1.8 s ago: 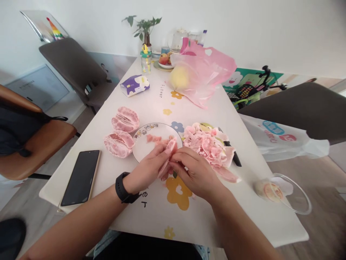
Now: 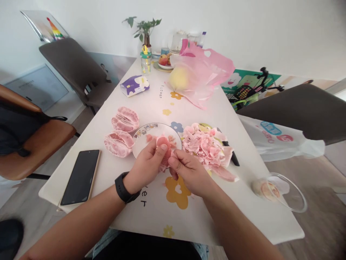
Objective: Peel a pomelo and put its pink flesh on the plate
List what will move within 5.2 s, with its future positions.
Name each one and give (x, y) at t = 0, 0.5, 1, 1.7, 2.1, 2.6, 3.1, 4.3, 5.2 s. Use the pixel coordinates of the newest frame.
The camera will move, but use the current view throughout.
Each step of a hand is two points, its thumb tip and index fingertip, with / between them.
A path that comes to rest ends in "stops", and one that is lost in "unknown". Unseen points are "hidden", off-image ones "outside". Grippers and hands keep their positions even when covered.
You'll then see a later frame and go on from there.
pink pomelo segment: (164, 150) (163, 156) (164, 155) (170, 152) (174, 160) (170, 160) (171, 162) (173, 167) (176, 165)
thin pink pomelo membrane: hidden (176, 159) (210, 146) (211, 147) hidden hidden hidden hidden hidden
left hand: (166, 143)/(166, 152) (167, 141)/(174, 159) (165, 144)/(168, 154) (173, 158)/(170, 150) (177, 166)/(177, 160) (173, 164)/(170, 155) (174, 163)/(171, 153) (178, 169)/(173, 159) (179, 164)/(176, 155)
right hand: (169, 156)/(176, 169) (174, 155)/(181, 168) (212, 132)/(218, 146) (212, 137)/(225, 150) (198, 146)/(196, 141) (180, 167)/(179, 173) (180, 169)/(180, 176) (179, 172)/(179, 180) (182, 164)/(180, 168)

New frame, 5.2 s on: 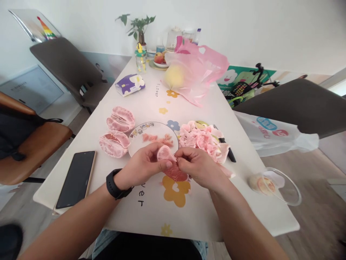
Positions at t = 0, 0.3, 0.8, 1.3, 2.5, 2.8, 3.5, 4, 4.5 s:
pink pomelo segment: (171, 163) (171, 160) (172, 157) (170, 161) (168, 157) (167, 156) (169, 151) (167, 156) (163, 153)
left hand: (174, 162)/(172, 154) (171, 164)/(170, 153) (172, 170)/(165, 162) (170, 164)/(171, 161) (165, 156)/(168, 151) (167, 155)/(169, 151) (165, 154)/(166, 144) (163, 161)/(163, 155) (160, 147)/(160, 154)
right hand: (178, 162)/(176, 166) (179, 157)/(180, 160) (183, 150)/(184, 154) (182, 159)/(185, 166) (190, 150)/(195, 163) (171, 158)/(166, 157) (182, 146)/(180, 152) (179, 148)/(179, 155) (168, 151)/(169, 154)

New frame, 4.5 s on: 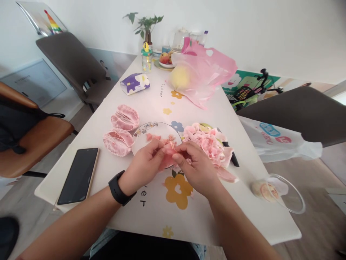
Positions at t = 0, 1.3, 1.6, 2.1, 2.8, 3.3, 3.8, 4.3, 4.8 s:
pink pomelo segment: (168, 155) (172, 158) (176, 160) (175, 156) (173, 151) (174, 154) (171, 156) (171, 157) (166, 165)
left hand: (165, 147)/(165, 154) (178, 163)/(174, 163) (178, 165)/(179, 150) (175, 159)/(179, 151) (174, 154)/(172, 154) (174, 156)/(175, 152) (171, 150)/(174, 150) (181, 165)/(174, 146) (172, 146)/(175, 150)
right hand: (174, 152)/(174, 155) (179, 152)/(179, 159) (187, 146)/(186, 152) (190, 141)/(189, 147) (183, 149)/(187, 155) (185, 146)/(191, 152) (186, 145)/(193, 150) (184, 146)/(187, 151) (180, 150)/(185, 155)

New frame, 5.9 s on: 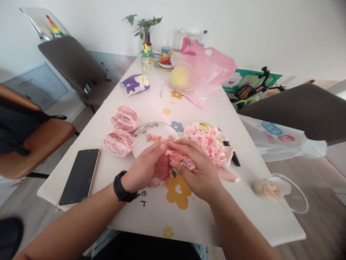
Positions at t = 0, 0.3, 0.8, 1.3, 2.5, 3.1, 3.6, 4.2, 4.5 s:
pink pomelo segment: (162, 167) (163, 168) (160, 173) (147, 157) (159, 153) (151, 154) (151, 155) (159, 166) (153, 157)
strip of pomelo membrane and pith: (180, 157) (175, 160) (174, 167) (184, 165) (200, 153) (203, 148) hidden hidden hidden
left hand: (167, 143)/(174, 147) (169, 145)/(173, 153) (170, 145)/(172, 158) (153, 130)/(156, 141) (168, 149)/(169, 144) (156, 137)/(159, 140) (156, 138)/(161, 142) (171, 151)/(177, 146) (160, 140)/(166, 142)
right hand: (173, 160)/(171, 145) (174, 160)/(168, 162) (176, 169)/(169, 173) (188, 171)/(186, 168) (205, 148)/(202, 151) (212, 148)/(205, 140) (210, 142)/(214, 132) (171, 151)/(165, 148) (176, 141)/(174, 138)

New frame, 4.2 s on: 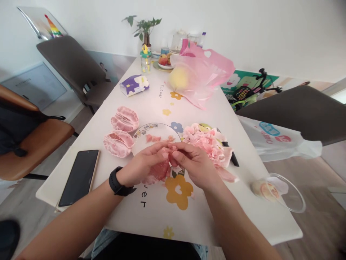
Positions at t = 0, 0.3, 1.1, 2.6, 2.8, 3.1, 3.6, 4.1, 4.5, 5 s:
pink pomelo segment: (159, 167) (154, 157) (163, 153) (162, 152) (163, 152) (163, 152) (162, 153) (157, 147) (161, 146) (161, 151)
left hand: (172, 152)/(178, 147) (160, 140)/(166, 143) (166, 161)/(170, 140) (163, 156)/(166, 144) (165, 157)/(167, 147) (166, 156)/(167, 150) (167, 156)/(168, 150) (160, 144)/(161, 138) (163, 148)/(162, 138) (164, 153)/(166, 146)
right hand: (172, 151)/(166, 148) (177, 142)/(174, 138) (168, 156)/(160, 155) (167, 150)/(164, 145) (170, 146)/(165, 146) (167, 149)/(165, 146) (171, 146)/(168, 150) (177, 140)/(174, 140) (170, 147)/(167, 137) (168, 147)/(164, 144)

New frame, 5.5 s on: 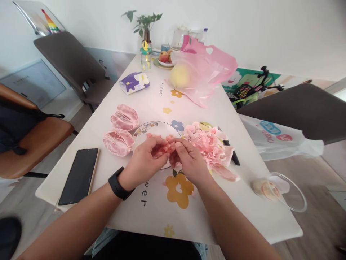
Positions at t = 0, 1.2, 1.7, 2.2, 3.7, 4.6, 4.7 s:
pink pomelo segment: (162, 149) (166, 148) (163, 149) (151, 146) (165, 151) (154, 147) (154, 147)
left hand: (168, 153)/(168, 145) (171, 155)/(166, 150) (164, 148)/(159, 145) (151, 142)/(153, 136) (170, 151)/(172, 146) (161, 141)/(162, 138) (159, 139)/(160, 137)
right hand: (175, 141)/(167, 143) (172, 146)/(172, 147) (180, 141)/(183, 147) (169, 148)/(167, 135) (174, 147)/(169, 150) (178, 143)/(173, 141) (177, 143)/(173, 142)

